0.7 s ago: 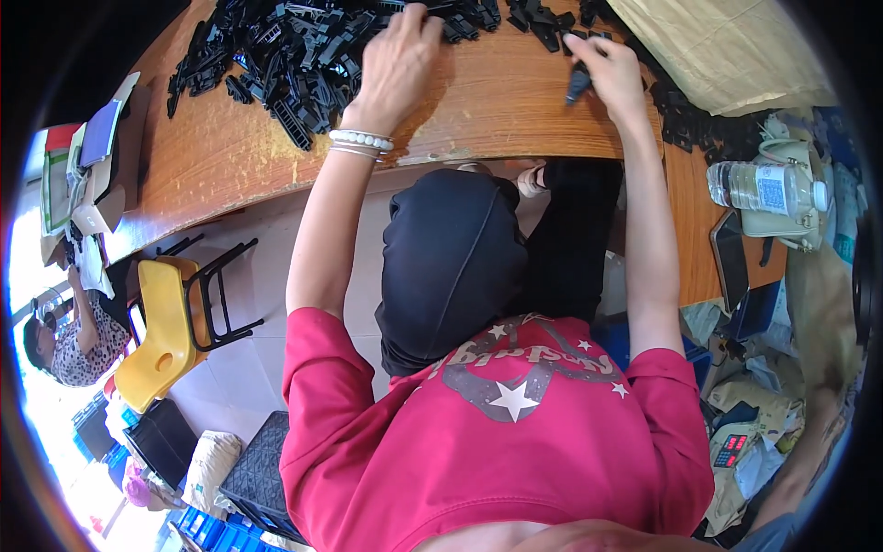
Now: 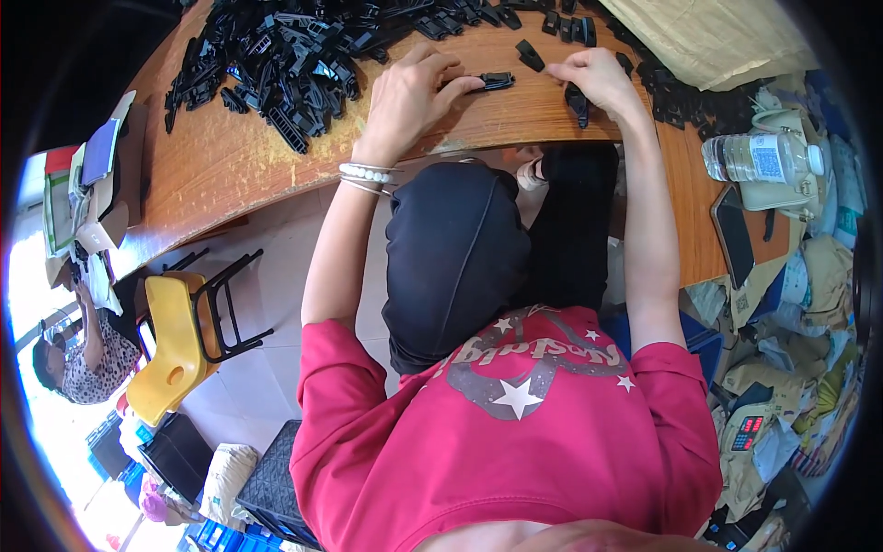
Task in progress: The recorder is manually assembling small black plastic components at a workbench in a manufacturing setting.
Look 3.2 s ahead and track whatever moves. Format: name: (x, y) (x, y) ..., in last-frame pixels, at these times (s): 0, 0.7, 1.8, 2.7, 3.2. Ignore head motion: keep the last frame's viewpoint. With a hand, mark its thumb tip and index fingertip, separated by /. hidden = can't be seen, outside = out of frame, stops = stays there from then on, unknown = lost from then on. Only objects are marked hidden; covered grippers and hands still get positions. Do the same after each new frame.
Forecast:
assembled black plastic clip: (577, 105) (547, 124) hidden hidden hidden
long black plastic clip base: (491, 81) (472, 87) hidden hidden hidden
small black plastic cover: (530, 55) (499, 83) hidden hidden hidden
left hand: (476, 88)/(452, 69) (461, 92)/(459, 76) (410, 57)/(401, 44) (446, 99)/(439, 82) (449, 87)/(442, 70)
right hand: (540, 69)/(551, 77) (498, 90)/(498, 77) (618, 212)/(621, 210) (491, 97)/(482, 81) (502, 93)/(494, 75)

